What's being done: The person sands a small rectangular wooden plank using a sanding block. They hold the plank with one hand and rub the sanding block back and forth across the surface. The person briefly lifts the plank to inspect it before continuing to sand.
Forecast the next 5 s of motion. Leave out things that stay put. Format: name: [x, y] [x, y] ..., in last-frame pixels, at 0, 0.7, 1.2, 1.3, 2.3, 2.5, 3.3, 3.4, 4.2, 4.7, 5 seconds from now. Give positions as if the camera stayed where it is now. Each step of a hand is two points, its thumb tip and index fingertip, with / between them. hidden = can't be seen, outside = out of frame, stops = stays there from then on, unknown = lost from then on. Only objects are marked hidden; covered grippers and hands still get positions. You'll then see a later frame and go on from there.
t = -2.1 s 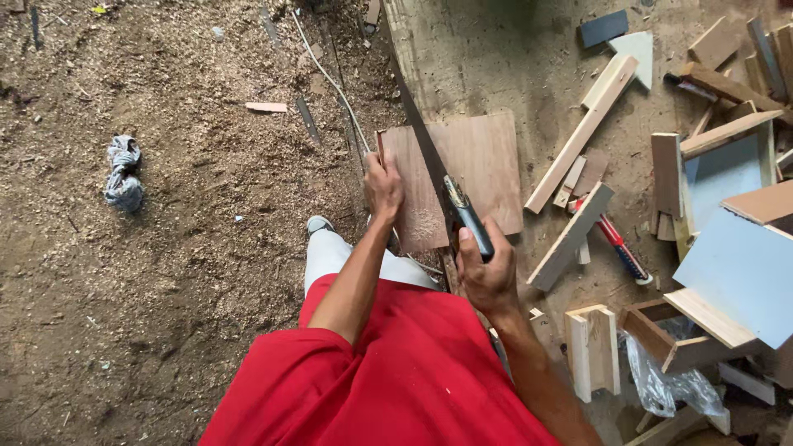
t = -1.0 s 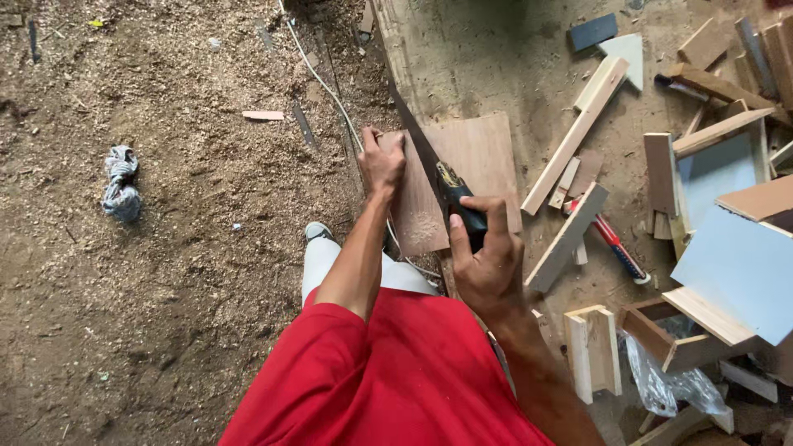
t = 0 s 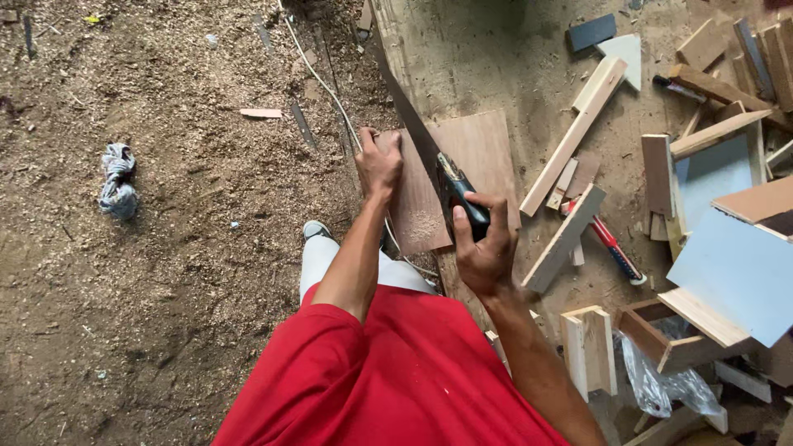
hand saw with black handle: [435, 160] [433, 157] [436, 160] [429, 151] [442, 164] [446, 166] [421, 143] [435, 150] [437, 153] [424, 137] [437, 147]
left hand: [395, 136]/[380, 134] [398, 145]/[386, 137] [394, 142]/[379, 134] [392, 140]/[379, 133] [401, 145]/[383, 140] stops
right hand: [460, 210]/[472, 197] [453, 195]/[464, 180] [453, 198]/[467, 181] [445, 188]/[459, 168] [467, 194]/[480, 174] [463, 185]/[475, 165] [433, 170]/[443, 147] [447, 173]/[459, 152] [455, 174]/[467, 156] [444, 164]/[455, 147] [460, 169]/[477, 152]

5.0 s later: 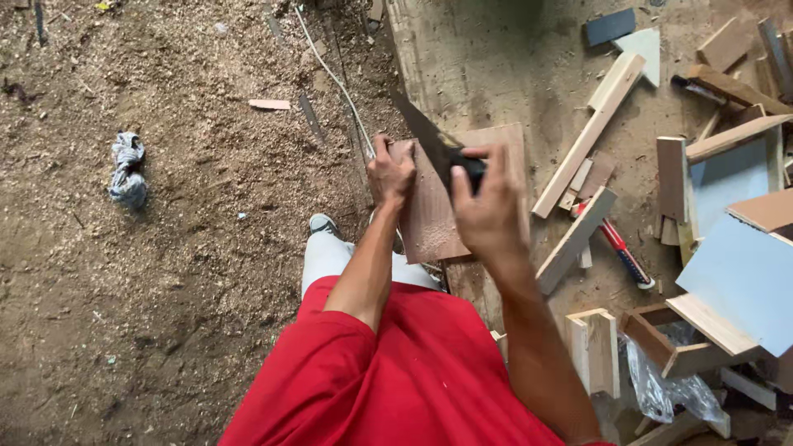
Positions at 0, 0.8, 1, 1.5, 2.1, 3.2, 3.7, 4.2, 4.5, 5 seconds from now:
hand saw with black handle: [441, 147] [449, 161] [437, 156] [420, 133] [420, 145] [425, 141] [424, 136] [447, 178] [422, 126] [447, 180]
left hand: [405, 150]/[389, 140] [403, 150]/[387, 147] [403, 151]/[384, 141] [405, 152]/[388, 144] [418, 172]/[383, 145] [425, 184]/[400, 152] [407, 157]/[388, 150] [403, 152]/[393, 153] [404, 151]/[387, 149] [405, 152]/[386, 149]
right hand: [464, 170]/[480, 153] [478, 195]/[492, 176] [456, 180]/[471, 162] [443, 153]/[455, 140] [439, 172]/[449, 157] [442, 169]/[453, 154] [433, 178]/[448, 173] [466, 216]/[487, 192] [436, 152]/[453, 138] [472, 238]/[480, 249]

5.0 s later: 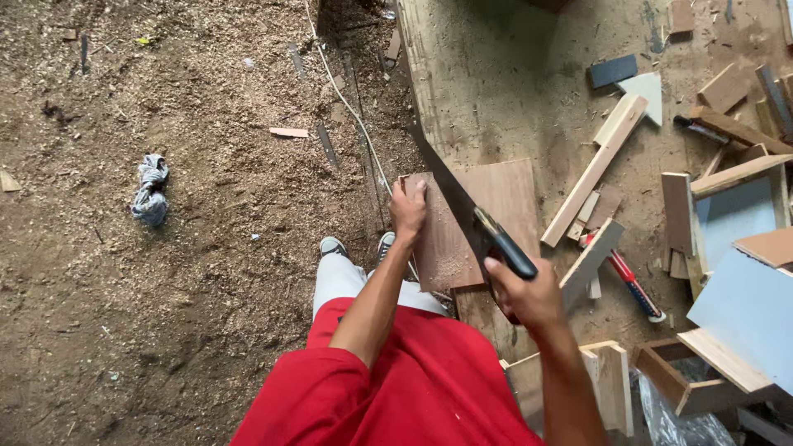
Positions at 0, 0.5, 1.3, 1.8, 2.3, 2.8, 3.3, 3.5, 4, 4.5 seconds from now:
hand saw with black handle: [466, 211] [446, 196] [461, 224] [436, 189] [441, 199] [460, 228] [448, 212] [451, 215] [449, 221] [429, 168]
left hand: [422, 182]/[404, 179] [421, 188]/[402, 184] [417, 194]/[405, 194] [419, 198]/[402, 196] [422, 203]/[400, 202] [419, 200]/[402, 198] [418, 198]/[400, 195] [418, 201]/[404, 202] [417, 202]/[394, 196] [415, 194]/[396, 190]
right hand: [489, 268]/[497, 280] [457, 246]/[470, 257] [477, 281]/[482, 277] [448, 229]/[457, 239] [452, 239]/[458, 240] [480, 278]/[488, 284] [465, 258]/[476, 262] [463, 257]/[474, 260] [458, 265]/[468, 255] [436, 200]/[444, 195]

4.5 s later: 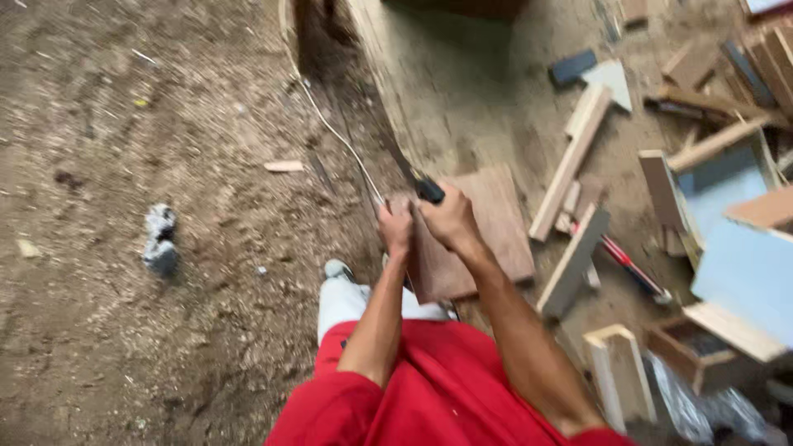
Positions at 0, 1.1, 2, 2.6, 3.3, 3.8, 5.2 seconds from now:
hand saw with black handle: [409, 171] [460, 240] [439, 197] [452, 216] [421, 184] [448, 218] [432, 187]
left hand: [404, 198]/[386, 197] [405, 197]/[389, 198] [404, 191]/[388, 193] [405, 193]/[385, 195] [410, 194]/[395, 196] [402, 183]/[389, 191] [405, 180]/[381, 181]
right hand: [420, 201]/[427, 195] [480, 278]/[486, 267] [452, 231]/[458, 231] [471, 259]/[478, 259] [427, 218]/[444, 215] [473, 253]/[480, 276] [438, 223]/[455, 217]

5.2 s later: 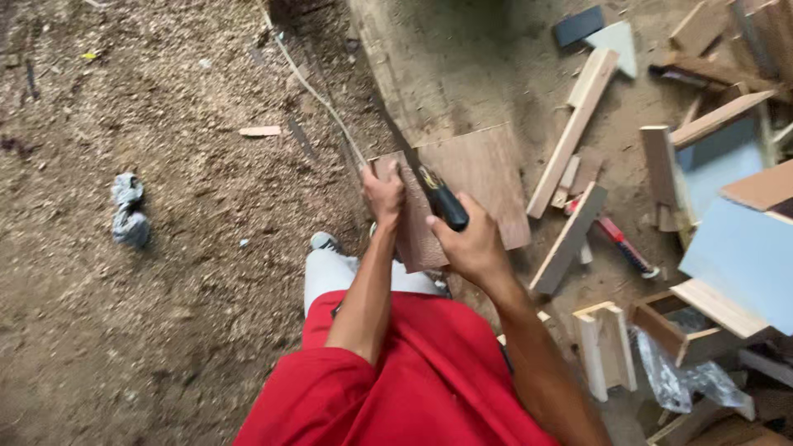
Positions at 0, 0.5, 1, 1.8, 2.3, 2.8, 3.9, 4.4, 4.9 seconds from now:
hand saw with black handle: [420, 171] [425, 173] [454, 212] [430, 191] [448, 204] [421, 177] [413, 152] [411, 169] [408, 163]
left hand: [392, 154]/[366, 155] [388, 151]/[374, 151] [388, 146]/[377, 152] [388, 154]/[369, 153] [387, 152]/[371, 155] [391, 157]/[368, 154] [398, 168]/[377, 165] [405, 181]/[382, 159] [394, 170]/[377, 153]
right hand: [427, 212]/[446, 202] [443, 221]/[453, 206] [479, 265]/[505, 242] [455, 226]/[467, 209] [480, 245]/[495, 226] [440, 176]/[454, 161] [432, 154]/[443, 141] [430, 171]/[444, 158] [427, 175]/[440, 160]

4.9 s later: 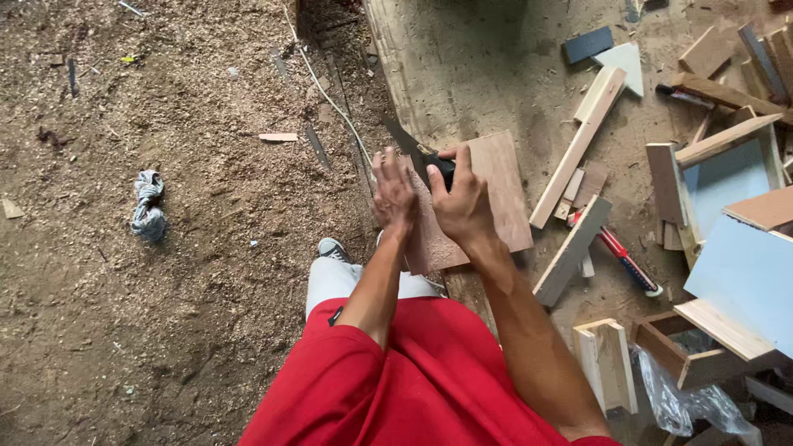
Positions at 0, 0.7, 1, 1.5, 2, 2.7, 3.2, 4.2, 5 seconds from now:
hand saw with black handle: [416, 155] [419, 152] [419, 151] [416, 146] [411, 139] [406, 135] [423, 148] [417, 139] [431, 141]
left hand: [403, 170]/[388, 153] [428, 202]/[415, 177] [464, 224]/[461, 194] [466, 209]/[451, 180] [479, 209]/[464, 173] [475, 212]/[467, 179] [480, 219]/[467, 189] [479, 218]/[473, 192] [469, 225]/[461, 198]
right hand: [434, 168]/[447, 154] [441, 165]/[453, 153] [440, 168]/[448, 159] [429, 167]/[445, 148] [433, 149]/[446, 133] [414, 134]/[429, 120] [431, 128]/[446, 112] [427, 124]/[443, 109] [447, 137]/[462, 124]

